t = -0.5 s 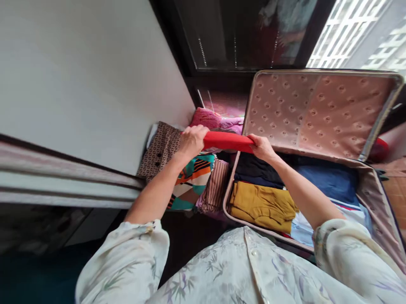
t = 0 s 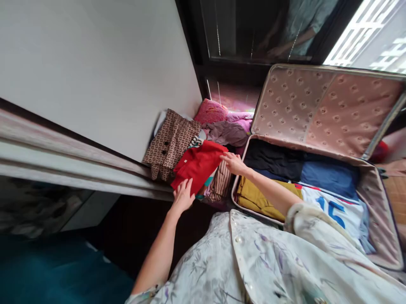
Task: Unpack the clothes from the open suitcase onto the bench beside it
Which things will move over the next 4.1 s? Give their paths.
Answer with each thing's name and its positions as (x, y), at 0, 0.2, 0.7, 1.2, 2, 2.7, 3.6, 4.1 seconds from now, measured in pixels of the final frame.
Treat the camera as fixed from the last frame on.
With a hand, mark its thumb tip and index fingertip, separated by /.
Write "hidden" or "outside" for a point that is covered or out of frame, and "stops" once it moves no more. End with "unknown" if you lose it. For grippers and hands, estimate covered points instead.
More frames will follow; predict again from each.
red folded shirt: (199, 165) (200, 168) (203, 180) stops
mustard yellow garment: (263, 198) (263, 198) (267, 202) (271, 195) (207, 160) (251, 168) stops
white number 15 jersey: (331, 215) (331, 215) (331, 215) (331, 215) (327, 211) (326, 213) (320, 199) hidden
left hand: (193, 195)/(194, 181) (204, 191)/(207, 181) (256, 192)/(267, 178) (239, 185)/(241, 178) (212, 177)/(212, 175) (283, 214)/(284, 216) (310, 193)/(294, 190) unknown
right hand: (230, 165)/(223, 158) (263, 175)/(260, 166) (290, 202)/(282, 193) (292, 194)/(291, 185) (332, 209)/(330, 204) (333, 210)/(329, 204) (356, 218)/(354, 209) (343, 225)/(341, 217)

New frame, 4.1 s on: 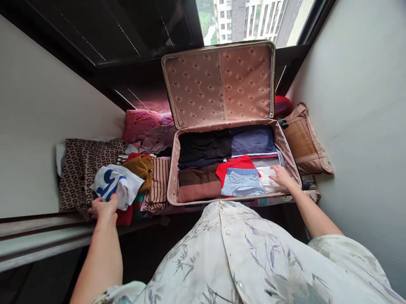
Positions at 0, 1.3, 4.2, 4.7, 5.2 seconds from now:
light blue and red clothes bundle: (240, 177) (239, 176) hidden (307, 195) (305, 191)

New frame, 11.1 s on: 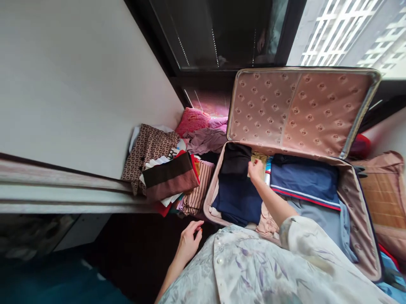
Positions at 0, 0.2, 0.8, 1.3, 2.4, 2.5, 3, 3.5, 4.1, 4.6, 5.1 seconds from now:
black folded garment: hidden (236, 160) (225, 155) (171, 168) (163, 169) stops
dark navy folded garment: (239, 198) (239, 198) (239, 198) (239, 198) (238, 197) (238, 196) (239, 204) (241, 184) (244, 164) (244, 157) (238, 129)
khaki folded garment: (259, 159) (259, 159) (259, 159) (259, 159) (259, 159) (259, 159) (259, 159) (259, 159) (259, 159) (249, 172) (236, 150)
peach ruffled garment: (268, 221) (268, 221) (268, 221) hidden (271, 216) (273, 217) (275, 224) (276, 223) stops
left hand: (201, 230)/(206, 224) (200, 235)/(205, 230) (191, 221)/(198, 216) (164, 219)/(170, 214) (235, 190)/(240, 177) (235, 189)/(240, 175) (237, 202)/(239, 199) unknown

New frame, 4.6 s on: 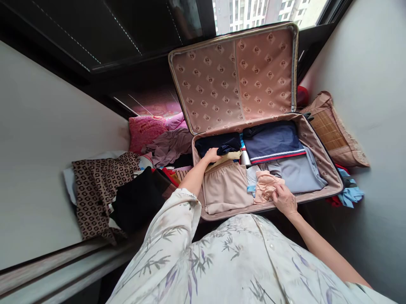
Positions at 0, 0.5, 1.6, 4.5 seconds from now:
dark navy folded garment: (218, 145) (198, 120) hidden (190, 146)
khaki folded garment: (227, 158) (206, 143) hidden hidden
left hand: (222, 158)/(221, 154) (196, 134)/(197, 127) unknown

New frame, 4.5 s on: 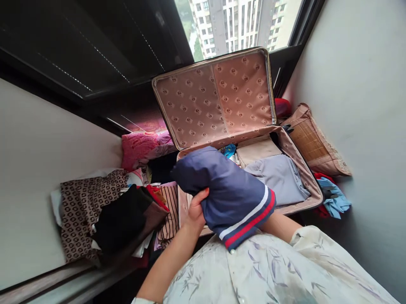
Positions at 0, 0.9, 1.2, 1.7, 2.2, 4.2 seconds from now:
navy garment with red-white stripe: hidden (185, 198) (196, 200) (201, 201) (203, 200) hidden
grey-blue shorts: (281, 177) (276, 180) (275, 181) (278, 184) (288, 158) hidden

